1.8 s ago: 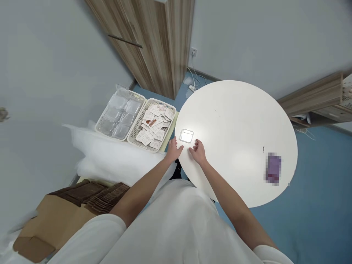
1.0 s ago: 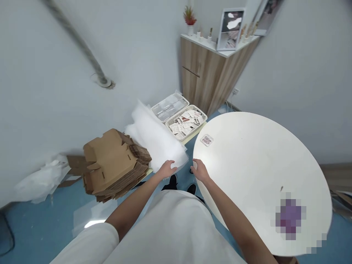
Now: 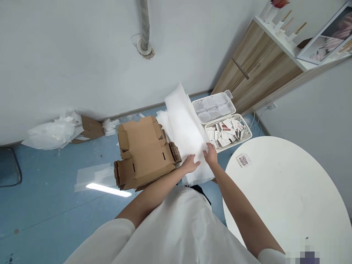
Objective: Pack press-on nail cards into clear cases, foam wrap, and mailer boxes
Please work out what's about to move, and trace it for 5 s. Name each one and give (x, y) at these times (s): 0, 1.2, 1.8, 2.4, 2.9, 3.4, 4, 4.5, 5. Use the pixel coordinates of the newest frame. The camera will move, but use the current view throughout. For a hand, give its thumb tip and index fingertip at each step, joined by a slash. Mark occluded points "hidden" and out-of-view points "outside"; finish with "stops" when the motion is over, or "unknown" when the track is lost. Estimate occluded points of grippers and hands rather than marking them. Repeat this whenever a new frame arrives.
white foam wrap sheet: (187, 131) (187, 132) (189, 134) (223, 147) (255, 195) (244, 200) (246, 198) (245, 197) (242, 190)
left hand: (200, 162)/(195, 156) (199, 148)/(200, 152) (203, 159)/(202, 150) (218, 164)/(212, 154) (261, 205)/(258, 205) (268, 220)/(256, 209) (262, 209)/(268, 197) (247, 223)/(255, 211) (245, 205)/(250, 190)
right hand: (205, 151)/(206, 144) (210, 145)/(210, 141) (206, 140)/(203, 140) (269, 165)/(263, 161) (305, 253)/(300, 246) (276, 241)/(279, 237) (269, 233)/(276, 227) (262, 231)/(270, 225) (265, 216)/(273, 212)

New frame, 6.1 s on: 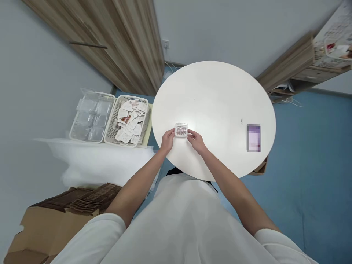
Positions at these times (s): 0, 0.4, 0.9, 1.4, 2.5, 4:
clear case with press-on nail card: (181, 131) (212, 149) (212, 149) (211, 151) (211, 151) hidden
white foam wrap sheet: (199, 134) (199, 134) (199, 134) (202, 134) (204, 130) (203, 144)
left hand: (174, 133)/(175, 129) (205, 149)/(207, 146) (205, 154)/(207, 150) (199, 169)/(200, 161) (196, 150)/(197, 144) (203, 170)/(206, 165)
right hand: (189, 138)/(188, 130) (218, 156)/(216, 149) (218, 159)/(214, 151) (213, 167)/(211, 167) (222, 155)/(221, 156) (209, 171)/(208, 167)

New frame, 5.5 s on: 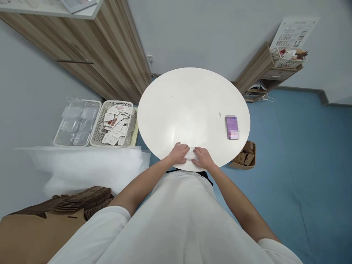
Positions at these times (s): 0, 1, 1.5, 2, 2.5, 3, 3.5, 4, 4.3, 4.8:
left hand: (186, 160)/(190, 151) (176, 142)/(175, 145) (181, 147)/(181, 138) (185, 157)/(188, 149) (185, 148)/(183, 150) (175, 144)/(172, 141) (184, 154)/(187, 143) (186, 150)/(184, 150) (181, 144)/(177, 146) (177, 142)/(174, 145)
right hand: (193, 161)/(193, 152) (199, 141)/(200, 142) (198, 149)/(199, 141) (195, 157)/(193, 150) (196, 148)/(196, 149) (207, 145)/(207, 139) (194, 154)/(191, 144) (196, 152)/(196, 151) (197, 142)/(197, 144) (204, 143)/(203, 141)

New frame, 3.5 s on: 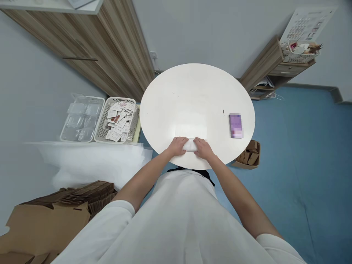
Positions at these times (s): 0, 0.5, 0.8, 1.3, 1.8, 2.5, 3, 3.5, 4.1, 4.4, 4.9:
left hand: (185, 152)/(189, 141) (187, 148)/(186, 148) (182, 142)/(178, 143) (179, 140)/(175, 142) (188, 147)/(190, 139) unknown
right hand: (195, 152)/(193, 142) (197, 150)/(198, 149) (198, 140)/(199, 143) (205, 141)/(205, 139) (207, 144)/(213, 139) (201, 138)/(202, 139) (203, 141)/(203, 141) (200, 146)/(200, 138) (194, 149)/(193, 138) (194, 150)/(193, 139) (193, 150)/(192, 140)

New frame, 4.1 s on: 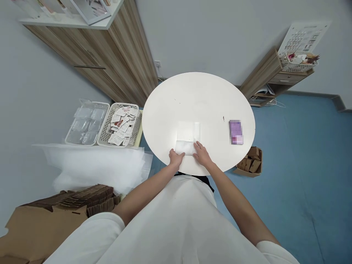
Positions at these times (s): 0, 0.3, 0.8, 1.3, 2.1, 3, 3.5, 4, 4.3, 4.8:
white foam wrap sheet: (188, 144) (188, 145) (192, 143) (191, 143) (193, 146) (192, 148) (192, 147) (192, 146) (192, 147) (170, 134)
left hand: (184, 153)/(173, 149) (184, 149)/(178, 147) (190, 151)/(189, 150) (194, 166)/(195, 154) (190, 159)/(195, 146) (188, 151)/(185, 148) (187, 152)/(185, 146) (189, 152)/(186, 147) (186, 149)/(182, 146) (164, 139)/(164, 137)
right hand: (195, 154)/(194, 144) (194, 155)/(193, 144) (194, 155)/(192, 146) (195, 149)/(195, 146) (197, 158)/(192, 144) (196, 148)/(197, 149) (199, 154)/(197, 148) (199, 156)/(197, 147) (200, 152)/(199, 146) (174, 141)/(176, 134)

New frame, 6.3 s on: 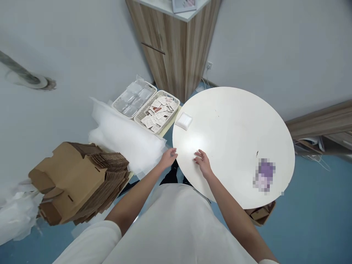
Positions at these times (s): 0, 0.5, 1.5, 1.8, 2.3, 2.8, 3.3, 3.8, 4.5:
flat brown cardboard mailer box: (69, 180) (69, 180) (70, 175) (70, 173) (65, 177) (61, 181) (70, 175) (137, 152) (217, 165)
left hand: (177, 155)/(177, 149) (140, 178)/(140, 168) (77, 210)/(74, 195) (75, 204)/(83, 197) (67, 205)/(79, 203) (62, 215)/(76, 205) (70, 212)/(70, 199) (105, 182)/(94, 173) (196, 169)/(199, 166)
right hand: (197, 157)/(198, 150) (160, 165)/(160, 160) (91, 164)/(95, 162) (90, 165)/(95, 161) (84, 204)/(97, 200) (70, 182)/(89, 163) (84, 169)/(93, 163) (163, 164)/(163, 155) (240, 185)/(236, 179)

